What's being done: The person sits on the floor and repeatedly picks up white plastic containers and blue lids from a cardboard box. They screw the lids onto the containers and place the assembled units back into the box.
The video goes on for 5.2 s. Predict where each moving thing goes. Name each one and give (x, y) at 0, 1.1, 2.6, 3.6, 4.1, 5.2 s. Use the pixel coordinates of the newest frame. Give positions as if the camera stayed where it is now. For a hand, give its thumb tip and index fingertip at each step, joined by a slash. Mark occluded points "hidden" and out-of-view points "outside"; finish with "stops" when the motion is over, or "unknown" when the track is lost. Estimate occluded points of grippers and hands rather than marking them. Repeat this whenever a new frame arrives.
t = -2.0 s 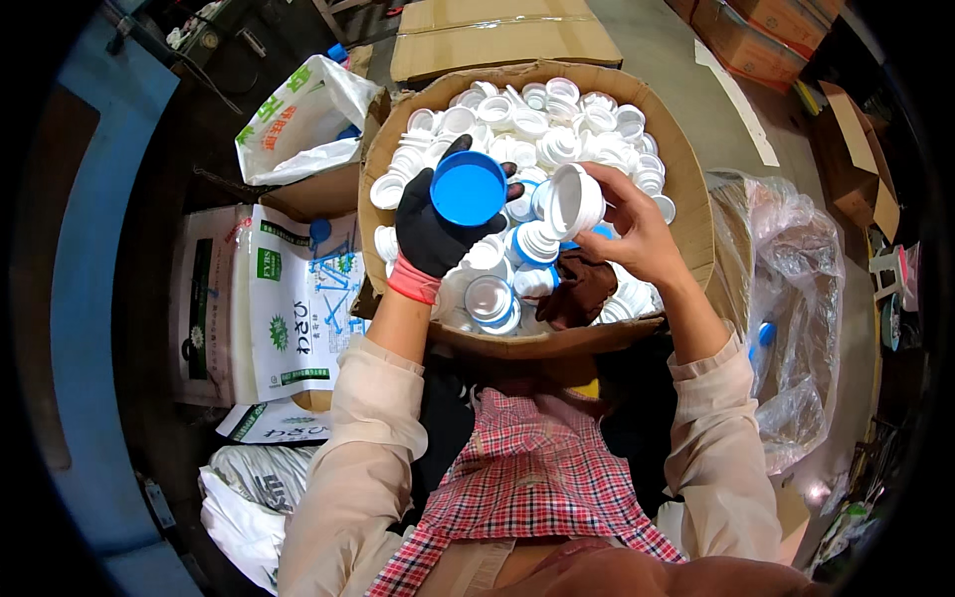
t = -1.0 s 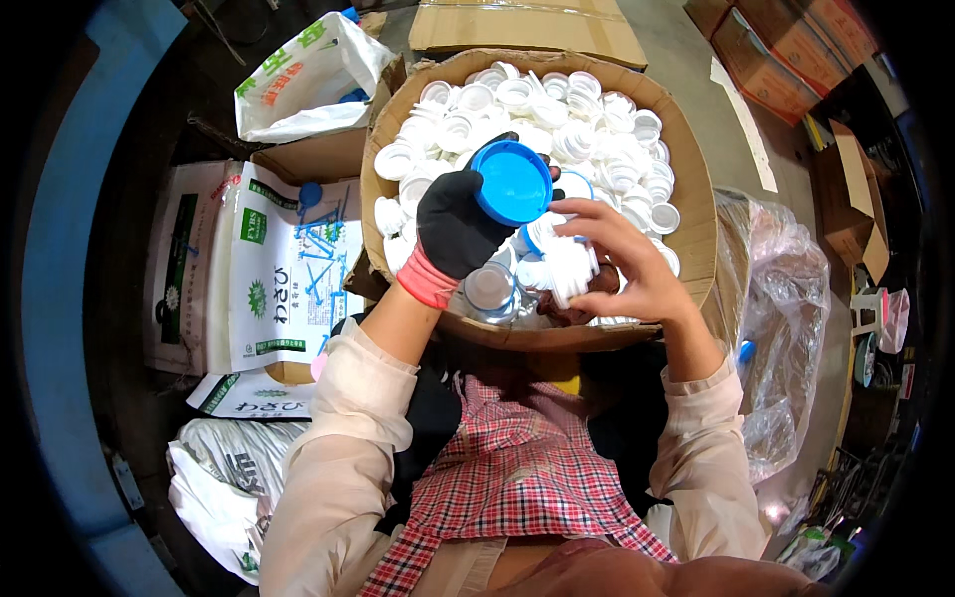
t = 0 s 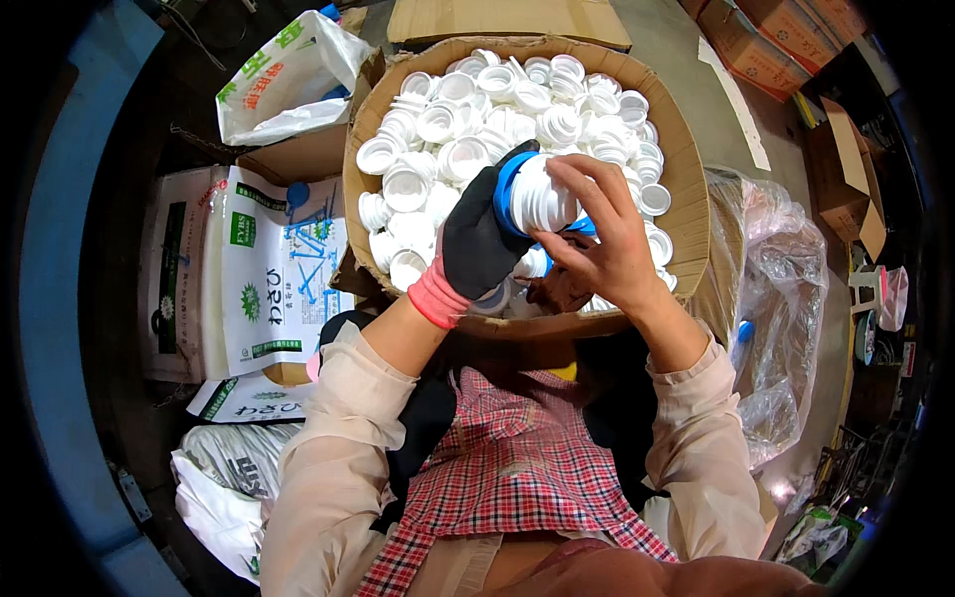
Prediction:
blue plastic lid: (509, 194) (540, 186) (518, 205) (520, 197) (504, 180) (547, 199)
white ribbed plastic container: (543, 194) (542, 208) (519, 215) (513, 201) (481, 177) (556, 219)
white container with blue lid: hidden hidden (552, 178) (564, 163) (597, 193) (600, 283)
white container with blue lid: (521, 171) (521, 171) (521, 171) (521, 171) (534, 187) (531, 178)
left hand: (538, 220)/(531, 166) (537, 230)/(534, 171) (504, 199)/(509, 202) (506, 237)/(512, 200) (523, 225)/(503, 172) (497, 186)/(513, 177)
right hand: (546, 234)/(553, 168) (540, 243)/(556, 176) (547, 169)/(569, 169) (577, 169)/(565, 167) (619, 174)/(586, 170) (577, 229)/(559, 193)

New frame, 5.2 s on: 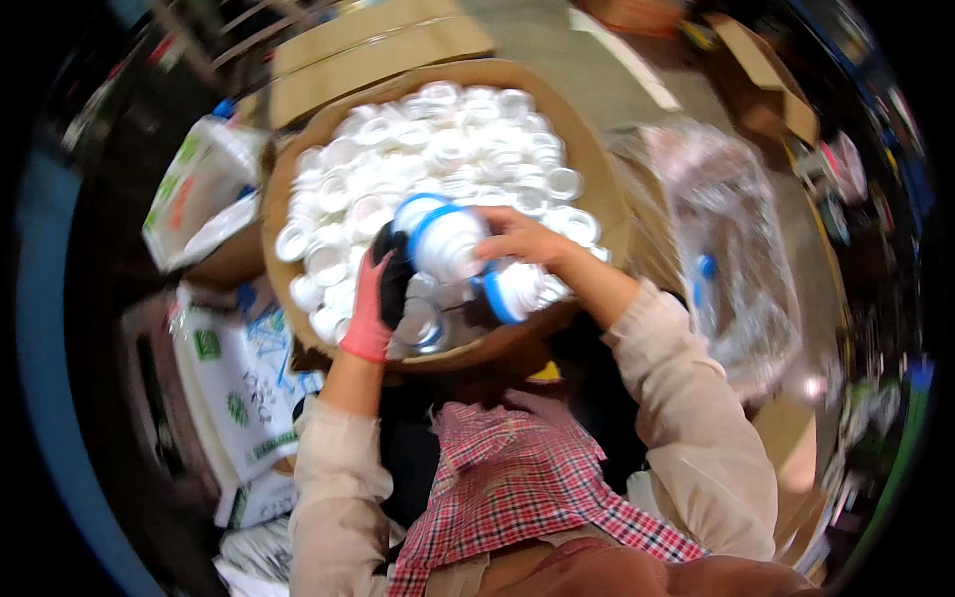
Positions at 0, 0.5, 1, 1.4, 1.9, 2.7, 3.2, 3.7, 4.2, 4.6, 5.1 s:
blue plastic lid: (439, 233) (683, 208) hidden hidden hidden hidden hidden hidden hidden hidden hidden
white ribbed plastic container: (454, 248) (694, 228) hidden hidden hidden hidden hidden hidden hidden hidden hidden
white container with blue lid: (515, 290) (695, 295) (671, 291) hidden hidden hidden hidden hidden hidden hidden hidden
white container with blue lid: (421, 218) (659, 198) hidden hidden hidden hidden hidden hidden hidden hidden hidden
white container with blue lid: hidden hidden (474, 234) (470, 228) (362, 192) (355, 198) (374, 185) (380, 218) (371, 226) (360, 236) (364, 238)
white container with blue lid: hidden hidden (518, 229) (518, 229) (449, 215) (429, 211) (434, 205) (685, 289) hidden hidden hidden
white container with blue lid: hidden (419, 216) (419, 216) (419, 216) (419, 216) (402, 212) (420, 176) hidden hidden hidden hidden
left hand: (389, 239)/(405, 224) (547, 255)/(548, 228) (460, 245)/(454, 217) (457, 231)/(449, 202) (360, 196)/(354, 193) (349, 200)/(360, 201) (344, 200)/(374, 179) (385, 250)/(374, 217) (360, 228)/(361, 219) (348, 236)/(353, 222) (353, 238)/(358, 229)
right hand: (471, 251)/(448, 223) (700, 240)/(688, 226) (682, 303)/(690, 298) (551, 222)/(544, 198) (459, 219)/(451, 198) (435, 199)/(430, 186) (451, 210)/(423, 170) (673, 292)/(671, 292) (529, 249)/(519, 197) (447, 299)/(416, 247) (441, 298)/(417, 267)

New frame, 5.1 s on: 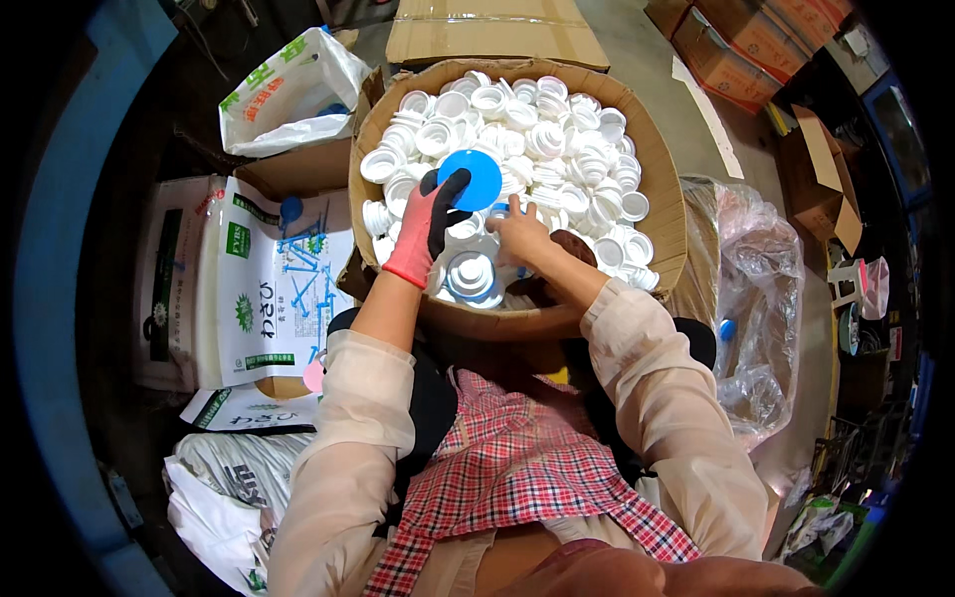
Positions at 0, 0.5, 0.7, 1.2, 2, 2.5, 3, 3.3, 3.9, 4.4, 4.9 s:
white container with blue lid: (469, 181) (480, 279) (473, 282) (444, 279) (725, 294) (694, 343) hidden hidden hidden hidden hidden
white container with blue lid: (512, 257) (624, 201) (736, 244) (703, 328) hidden hidden hidden hidden hidden hidden hidden
white container with blue lid: (501, 216) (607, 174) (739, 221) hidden hidden hidden hidden hidden hidden hidden hidden
blue plastic lid: (291, 207) (291, 207) (291, 207) (291, 207) (291, 207) (291, 207) (291, 207) (291, 207) (291, 207) (282, 203) (466, 175)
blue plastic lid: hidden hidden hidden hidden hidden hidden (358, 231) (358, 231) (333, 200) (283, 195) (408, 159)
left hand: (465, 175)/(462, 172) (481, 266)/(470, 259) (480, 277)/(472, 268) (465, 274)/(460, 264) (720, 293)/(719, 264) (526, 185)/(529, 171) (250, 254)/(254, 250) (310, 258)/(302, 258) (317, 222)/(313, 225) (282, 212)/(273, 214) (414, 169)/(416, 155)
right hand: (504, 266)/(490, 231) (623, 188)/(613, 166) (737, 238)/(742, 222) (697, 329)/(702, 327) (731, 310)/(723, 272) (689, 349)/(687, 351) (663, 282)/(663, 259) (563, 275)/(568, 249) (575, 278)/(578, 261) (580, 288)/(584, 256) (578, 270)/(580, 249)

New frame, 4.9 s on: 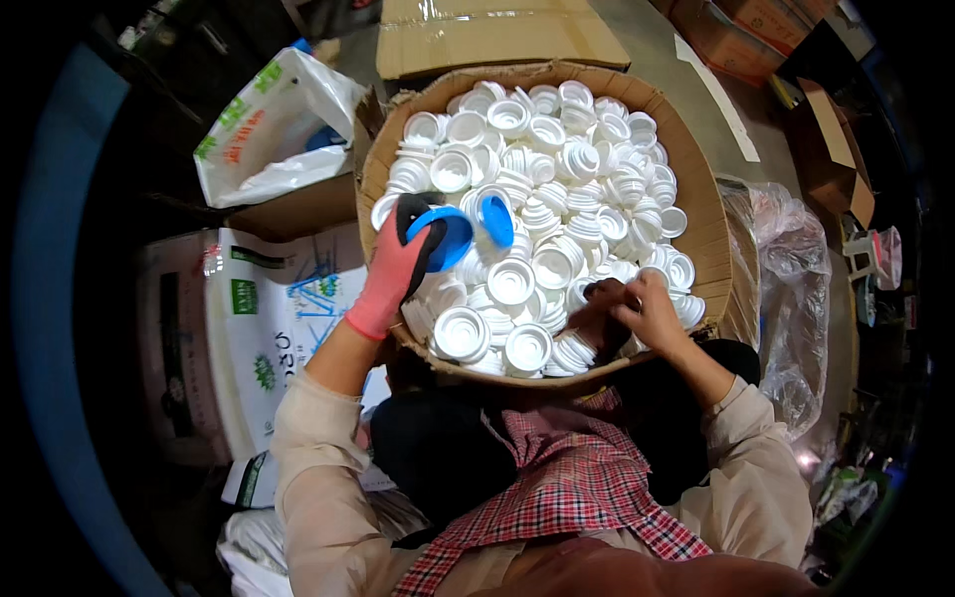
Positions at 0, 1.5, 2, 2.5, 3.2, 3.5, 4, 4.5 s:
brown cloth: (603, 316) (648, 278) (605, 310) (621, 298) (572, 346) (571, 349) (573, 343) (580, 330)
blue plastic lid: (497, 221) (545, 228) (595, 242) (585, 258) (556, 291) stops
blue plastic lid: (440, 239) (591, 290) hidden hidden hidden hidden hidden hidden
blue plastic lid: hidden hidden hidden hidden hidden (362, 420) (347, 405) (330, 281)
left hand: (437, 227)/(436, 207) (534, 222)/(518, 214) (560, 200)/(608, 204) (615, 269)/(606, 228) (341, 367)/(326, 359) (359, 425)/(355, 421) (356, 414)/(330, 401) (328, 262)/(306, 247)
right hand: (623, 310)/(624, 286) (644, 225)/(652, 219) (590, 301)/(590, 287) (621, 251)/(624, 230) (578, 339)/(575, 329) (586, 344)/(583, 334) (590, 351)/(584, 341) (590, 357)/(583, 343)

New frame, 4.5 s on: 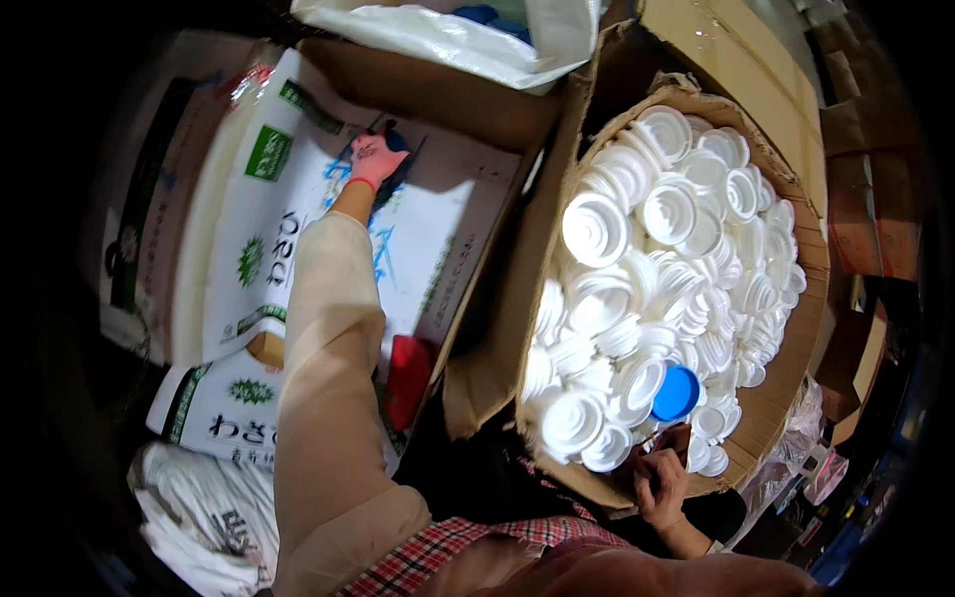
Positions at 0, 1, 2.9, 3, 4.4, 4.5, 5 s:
brown cloth: (657, 455) (663, 468) (694, 480) (701, 479) (697, 520) stops
blue plastic lid: (394, 145) (722, 432) (717, 468) (717, 468) (717, 468) (717, 468) hidden
blue plastic lid: (388, 182) (692, 373) (613, 316) (612, 318) (712, 390) (732, 418) (734, 460)
white ribbed plastic container: hidden hidden hidden hidden hidden (729, 416) (768, 463)
left hand: (399, 160)/(381, 126) (718, 379)/(739, 306) (602, 315)/(606, 292) (605, 315)/(606, 290) (726, 344)/(752, 352) (753, 375)/(775, 382) (761, 415)/(777, 427)
right hand: (641, 475)/(646, 461) (667, 463)/(675, 450) (700, 461)/(710, 437) (704, 462)/(714, 439) (717, 393)/(720, 386) (720, 400)/(719, 398) (778, 482)/(791, 449)

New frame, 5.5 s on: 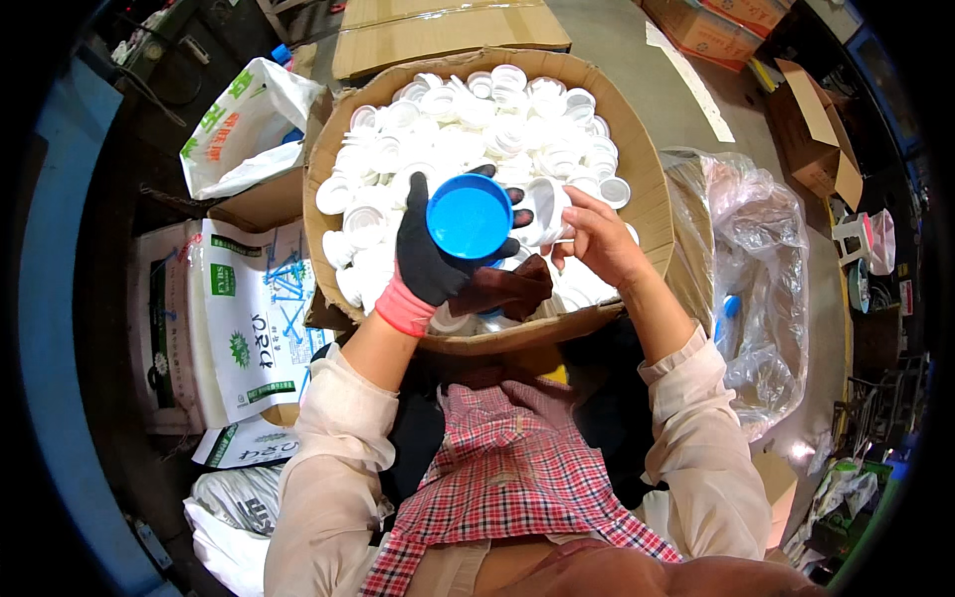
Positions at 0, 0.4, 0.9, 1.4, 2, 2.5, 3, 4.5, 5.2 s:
blue plastic lid: hidden hidden hidden hidden hidden (483, 243) (483, 240) (481, 206) (469, 219)
blue plastic lid: (469, 216) (484, 223) (490, 226) (488, 217) (498, 222) (587, 209) hidden hidden hidden
white ribbed plastic container: (546, 213) (550, 217) (512, 230) (503, 232) (497, 236) (576, 214) hidden hidden hidden
white ribbed plastic container: hidden hidden hidden hidden hidden hidden (541, 235) (512, 270) (554, 195)
left hand: (409, 175)/(491, 170) (446, 185)/(510, 181) (511, 247)/(501, 188) (517, 246)/(506, 186) (483, 225)/(514, 188) (476, 239)/(475, 214) (468, 227)/(468, 206) (430, 175)/(487, 159) (414, 185)/(486, 173)
right hand: (570, 215)/(544, 188) (548, 254)/(554, 184) (513, 270)/(518, 202) (507, 273)/(518, 199) (529, 259)/(521, 197) (570, 225)/(588, 195) (535, 240)/(543, 233) (523, 299)/(498, 253) (564, 243)/(568, 184)

